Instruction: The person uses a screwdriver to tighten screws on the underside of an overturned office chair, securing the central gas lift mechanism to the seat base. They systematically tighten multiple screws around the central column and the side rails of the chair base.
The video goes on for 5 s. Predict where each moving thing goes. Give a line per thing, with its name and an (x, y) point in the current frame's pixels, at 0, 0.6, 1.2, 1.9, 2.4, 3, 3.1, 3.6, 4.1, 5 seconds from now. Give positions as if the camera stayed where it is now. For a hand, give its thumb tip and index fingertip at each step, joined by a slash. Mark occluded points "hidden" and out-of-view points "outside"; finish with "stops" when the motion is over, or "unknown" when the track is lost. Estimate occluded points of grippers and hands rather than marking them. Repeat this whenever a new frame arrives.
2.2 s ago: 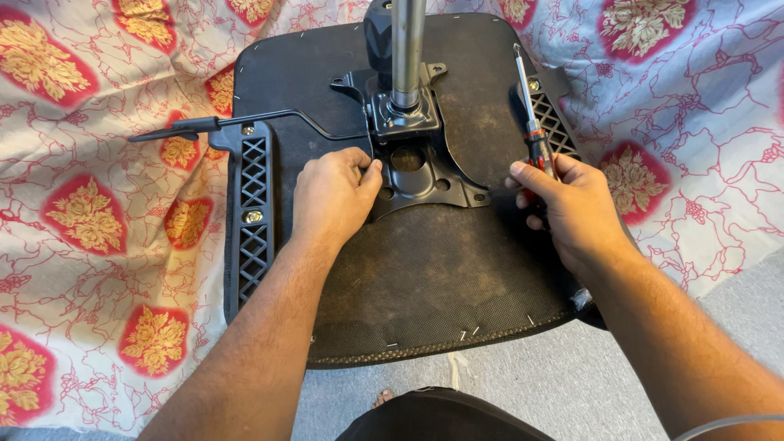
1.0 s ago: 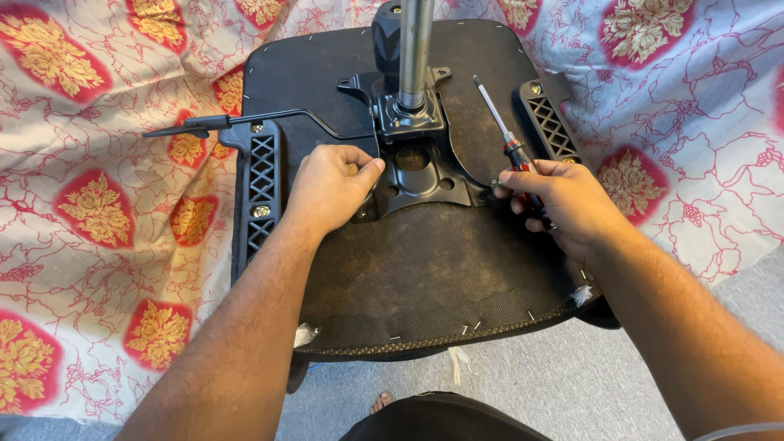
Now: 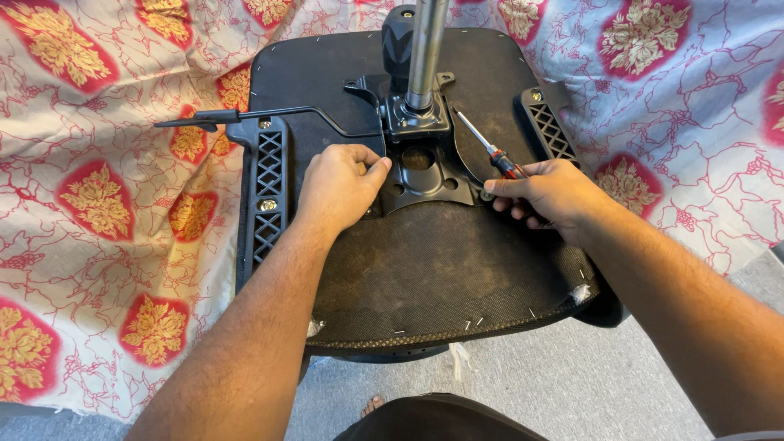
red and black screwdriver: (501, 160) (518, 140) (493, 149) (498, 152) (498, 153) (502, 149) (501, 153) (500, 151) (497, 152) (494, 145)
right hand: (488, 187)/(498, 196) (499, 184)/(506, 177) (483, 195)/(499, 187) (486, 197)/(493, 179) (487, 200)/(496, 186) (483, 198)/(505, 184) (486, 197)/(497, 179) (483, 199)/(504, 187) (482, 197)/(494, 177) (477, 198)/(506, 181)

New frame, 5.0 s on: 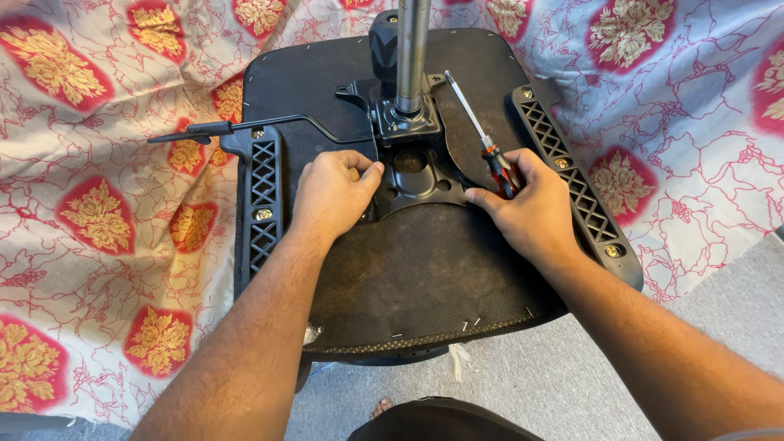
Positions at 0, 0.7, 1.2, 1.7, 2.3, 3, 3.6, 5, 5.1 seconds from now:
red and black screwdriver: (488, 143) (489, 144) (483, 153) (485, 145) (500, 128) (377, 205) (406, 172) (357, 178) (355, 181)
brass screw: hidden hidden hidden hidden hidden (374, 237) (388, 206) hidden hidden
handful of brass screws: hidden hidden hidden hidden (328, 202) (364, 233) (351, 244) (226, 248) (229, 248)
left hand: (379, 169)/(371, 175) (382, 168)/(373, 174) (381, 167)/(372, 172) (382, 166)/(371, 173) (283, 168)/(337, 165) (335, 204)/(377, 187) (381, 215)/(384, 229) (256, 210)/(278, 207) (260, 211)/(282, 210)
right hand: (472, 197)/(501, 179) (472, 201)/(498, 184) (471, 198)/(478, 176) (466, 199)/(497, 180) (479, 162)/(490, 162) (388, 240)/(384, 220) (399, 212)/(406, 205) (380, 204)/(383, 192) (375, 205)/(380, 195)

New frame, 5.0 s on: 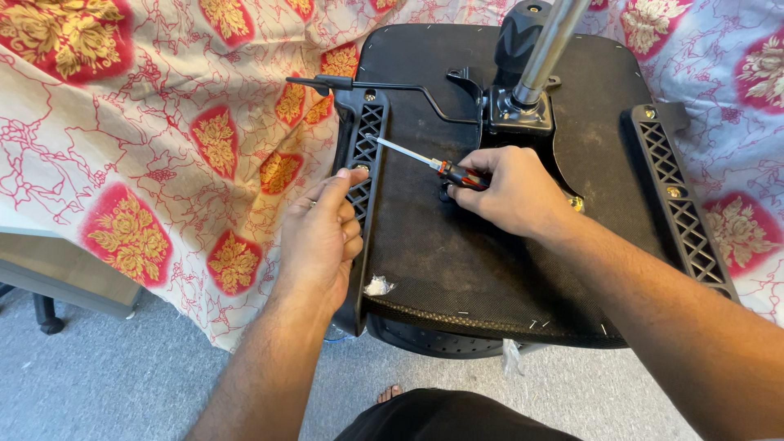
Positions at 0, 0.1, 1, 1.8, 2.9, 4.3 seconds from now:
handful of brass screws: (311, 202) (314, 203) hidden (324, 192) (326, 190) hidden
left hand: (346, 174)/(364, 176) (349, 176)/(367, 180) (357, 174)/(375, 180) (359, 166)/(377, 171) (362, 163)/(379, 171) (368, 161)/(386, 169)
right hand: (455, 196)/(460, 186) (450, 196)/(457, 188) (452, 197)/(451, 177) (451, 200)/(451, 170) (444, 197)/(456, 149) (440, 198)/(444, 157)

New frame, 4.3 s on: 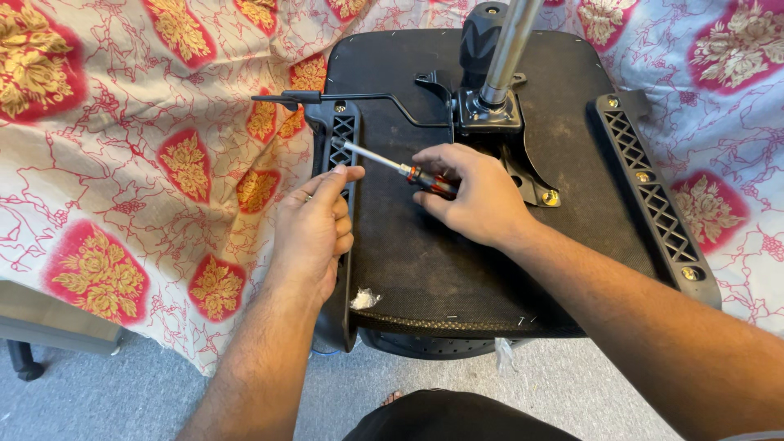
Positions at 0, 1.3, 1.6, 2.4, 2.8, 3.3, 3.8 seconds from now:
red and black screwdriver: (408, 172) (412, 166) (411, 167) (416, 179) (413, 184) (431, 159) (502, 198)
left hand: (341, 170)/(360, 176) (341, 169)/(361, 176) (342, 171)/(361, 177) (342, 170)/(362, 176) (325, 166)/(357, 176) (334, 166)/(358, 174) (400, 190)/(437, 202)
right hand: (416, 200)/(416, 160) (425, 203)/(432, 171) (425, 203)/(429, 171) (425, 202)/(419, 167) (426, 205)/(419, 170) (415, 191)/(435, 157) (500, 230)/(488, 196)

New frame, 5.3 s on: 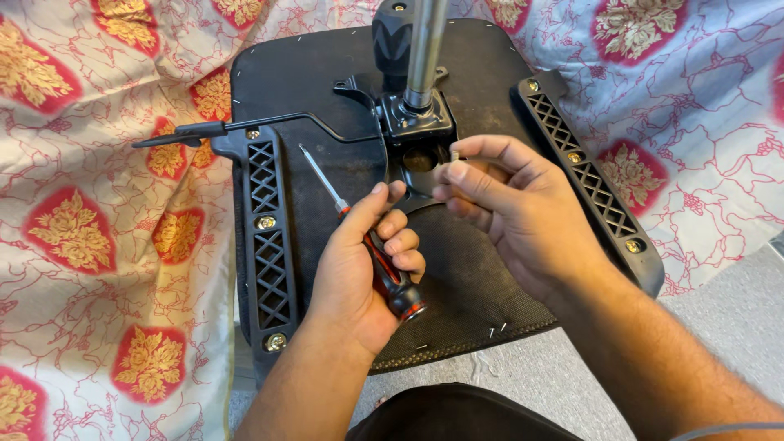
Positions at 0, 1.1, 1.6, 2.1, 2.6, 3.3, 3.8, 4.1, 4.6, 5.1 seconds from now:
red and black screwdriver: (364, 236) (273, 271) (280, 266) stops
brass screw: (454, 159) (417, 77) (423, 80) (422, 87) stops
left hand: (377, 189)/(395, 193) (266, 225)/(282, 225) (271, 223)/(289, 225) (281, 220)/(296, 222) stops
right hand: (464, 170)/(458, 157) (423, 68)/(421, 68) (426, 69)/(426, 65) (430, 85)/(440, 79) (429, 80)/(438, 79) (426, 78)/(438, 78) (428, 81)/(426, 69) (428, 83)/(432, 78) stops

